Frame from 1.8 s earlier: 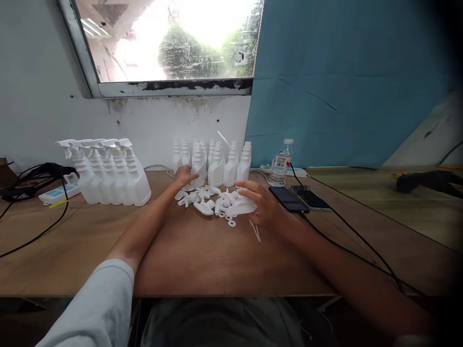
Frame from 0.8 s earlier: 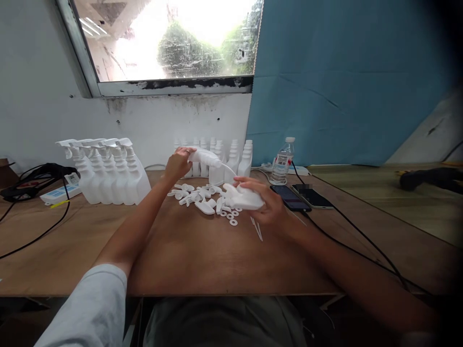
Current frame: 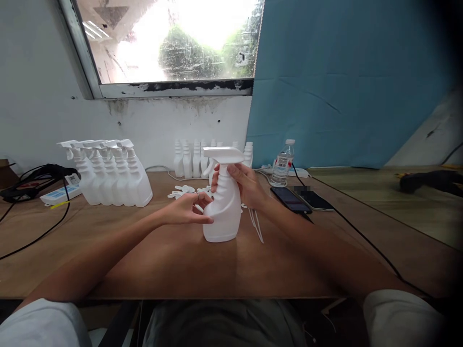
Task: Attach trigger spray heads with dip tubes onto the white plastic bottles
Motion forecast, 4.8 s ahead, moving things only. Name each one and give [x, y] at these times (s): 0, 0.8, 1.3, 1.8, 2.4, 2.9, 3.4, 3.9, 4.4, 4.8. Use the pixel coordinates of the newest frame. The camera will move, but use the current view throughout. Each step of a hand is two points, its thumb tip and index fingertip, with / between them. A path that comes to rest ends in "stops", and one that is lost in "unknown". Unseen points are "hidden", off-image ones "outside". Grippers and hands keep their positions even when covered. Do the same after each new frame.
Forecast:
white plastic bottle: [223, 211] [220, 211] [220, 211] [220, 211] [229, 212] [210, 206] [152, 180] stops
white trigger spray head with dip tube: [224, 156] [222, 158] [222, 159] [223, 160] [233, 161] [226, 148] [148, 140] [144, 145] stops
left hand: [211, 218]/[213, 204] [224, 156]/[221, 152] [225, 157]/[223, 153] [225, 157]/[222, 154] [209, 152]/[224, 157] [208, 210]/[206, 193] [156, 182]/[147, 176] [157, 185]/[143, 177] [156, 179]/[139, 170] [203, 218]/[207, 205]
right hand: [229, 166]/[218, 169] [223, 171]/[221, 162] [222, 172]/[220, 165] [224, 172]/[221, 172] [218, 175]/[226, 180] [216, 170]/[220, 162] [244, 184]/[247, 180] [238, 198]/[240, 197] [238, 207]/[235, 208] [234, 219]/[236, 218]

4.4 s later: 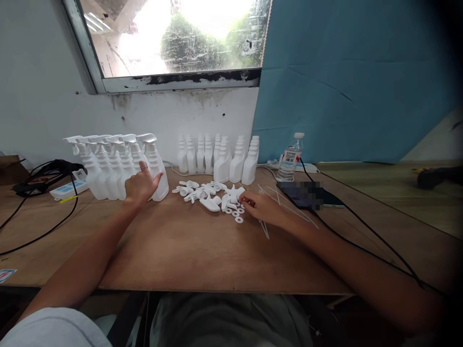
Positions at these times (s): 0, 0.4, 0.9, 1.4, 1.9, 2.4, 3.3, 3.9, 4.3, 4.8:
white trigger spray head: [211, 204] [212, 205] [211, 216] [218, 225] [221, 232] [221, 233] [221, 228] stops
thin white dip tube: hidden hidden hidden hidden hidden hidden hidden [279, 197] [271, 184] [258, 175]
small white ring washer: [239, 220] [239, 220] [238, 218] [233, 208] [222, 223] hidden hidden hidden hidden hidden
left hand: [161, 174]/[144, 165] [208, 213]/[212, 200] [213, 220]/[213, 204] [221, 234]/[219, 215] [225, 240]/[220, 225] [223, 242]/[222, 231] [224, 239]/[222, 219] stops
right hand: [244, 203]/[241, 203] [240, 215]/[242, 214] [239, 223]/[238, 219] [236, 209]/[233, 211] [232, 230]/[225, 227] [229, 232]/[225, 231] [255, 201]/[265, 208] [280, 205]/[286, 209] [251, 184]/[254, 188] [232, 209]/[232, 209]

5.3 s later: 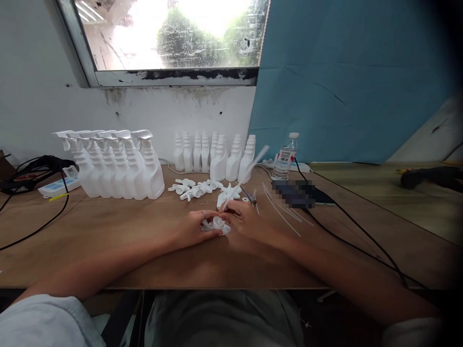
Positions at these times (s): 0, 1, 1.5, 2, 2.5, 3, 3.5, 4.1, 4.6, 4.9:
white plastic bottle: [218, 162] [218, 162] [219, 161] [206, 151] [204, 147] [201, 150] [202, 149] [233, 181] [220, 203] [219, 204]
white trigger spray head: [218, 226] [214, 230] [241, 197] [252, 203] [252, 207] [252, 214] [257, 204] [287, 126] [227, 145] [223, 146]
thin white dip tube: [246, 174] [213, 197] [253, 143] [234, 154] [231, 156] [229, 163] [232, 164] hidden hidden hidden
left hand: [221, 234]/[221, 218] [218, 224]/[210, 212] [220, 166]/[213, 159] [205, 162]/[201, 153] [199, 157]/[197, 148] [195, 159]/[195, 150] [194, 156]/[195, 147] [218, 191]/[220, 176] [209, 208]/[213, 196] [210, 151]/[220, 135]
right hand: [221, 214]/[222, 219] [225, 228]/[208, 227] [250, 201]/[242, 191] [257, 203]/[253, 191] [256, 209]/[252, 195] [255, 214]/[250, 201] [260, 206]/[258, 190] [280, 141]/[277, 134] [228, 152]/[225, 154] [223, 159]/[216, 160]

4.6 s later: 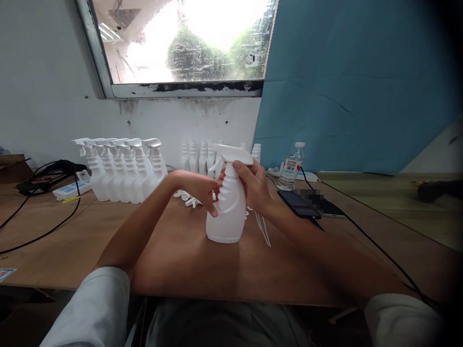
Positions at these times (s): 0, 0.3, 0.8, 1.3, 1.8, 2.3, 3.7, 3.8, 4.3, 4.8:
white plastic bottle: [226, 211] [226, 212] [227, 213] [225, 213] [226, 215] [230, 215] [86, 190] stops
white trigger spray head: [234, 155] [230, 156] [233, 159] [231, 159] [232, 160] [235, 159] [56, 152] stops
left hand: [215, 215]/[219, 203] [218, 161]/[227, 145] [225, 154]/[228, 153] [224, 156]/[223, 158] [225, 157]/[221, 160] [216, 180]/[215, 168] [80, 195]/[59, 192] [84, 190]/[61, 182] [226, 220]/[232, 212] [226, 213]/[224, 213]
right hand: [235, 162]/[232, 163] [230, 168]/[223, 169] [229, 172]/[223, 169] [228, 171]/[223, 172] [225, 174]/[222, 176] [222, 182]/[218, 179] [248, 203]/[243, 198] [247, 203]/[244, 200] [257, 206]/[256, 211] [244, 219]/[240, 218]

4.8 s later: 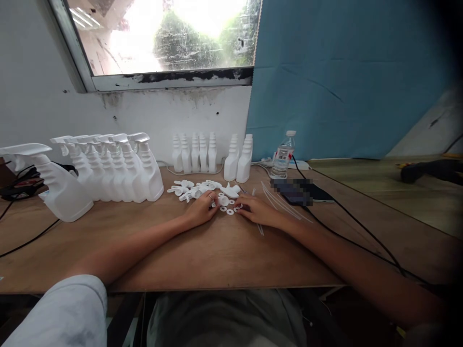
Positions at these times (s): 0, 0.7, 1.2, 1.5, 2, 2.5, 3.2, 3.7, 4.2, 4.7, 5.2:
white trigger spray head: [221, 200] [224, 217] [222, 219] [222, 219] [222, 220] [222, 217] [225, 217] stops
thin white dip tube: hidden hidden hidden hidden hidden hidden hidden hidden hidden [273, 188] [272, 169]
small white ring washer: [237, 209] [226, 209] hidden hidden hidden hidden hidden hidden hidden hidden hidden
left hand: [219, 206]/[218, 205] [222, 218]/[220, 216] [224, 226]/[229, 214] [226, 226]/[229, 214] [226, 226]/[228, 217] [224, 225]/[224, 211] [223, 225]/[227, 212] [223, 226]/[226, 209] stops
right hand: [237, 211]/[234, 210] [234, 214]/[230, 216] [230, 221]/[228, 215] [230, 222]/[229, 217] [230, 221]/[229, 219] [228, 220]/[221, 216] [256, 203]/[252, 208] [260, 203]/[256, 208] [258, 204]/[250, 208] [260, 187]/[257, 187] [249, 192]/[251, 188]

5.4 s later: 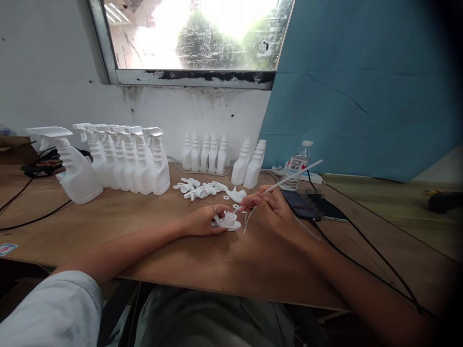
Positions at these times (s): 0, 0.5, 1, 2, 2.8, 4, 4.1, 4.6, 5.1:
white plastic bottle: [240, 166] [240, 166] [240, 166] [240, 166] [224, 152] [226, 161] [228, 175] [227, 201] [226, 202]
white trigger spray head: [228, 222] [227, 221] [228, 222] [250, 204] [305, 196] [302, 146] [301, 141] [249, 144] [233, 146]
thin white dip tube: [285, 180] [273, 182] [253, 180] [261, 144] [272, 154] [268, 157] [268, 157] hidden hidden
left hand: [225, 231]/[232, 212] [225, 231]/[232, 212] [226, 230]/[230, 220] [248, 210]/[242, 192] [220, 164]/[217, 156] [210, 170]/[212, 160] [213, 182]/[214, 173] [212, 210]/[216, 198] [215, 157]/[227, 137]
right hand: [256, 198]/[258, 195] [243, 203]/[239, 203] [230, 209]/[233, 215] [260, 202]/[245, 196] [289, 201]/[301, 186] unknown

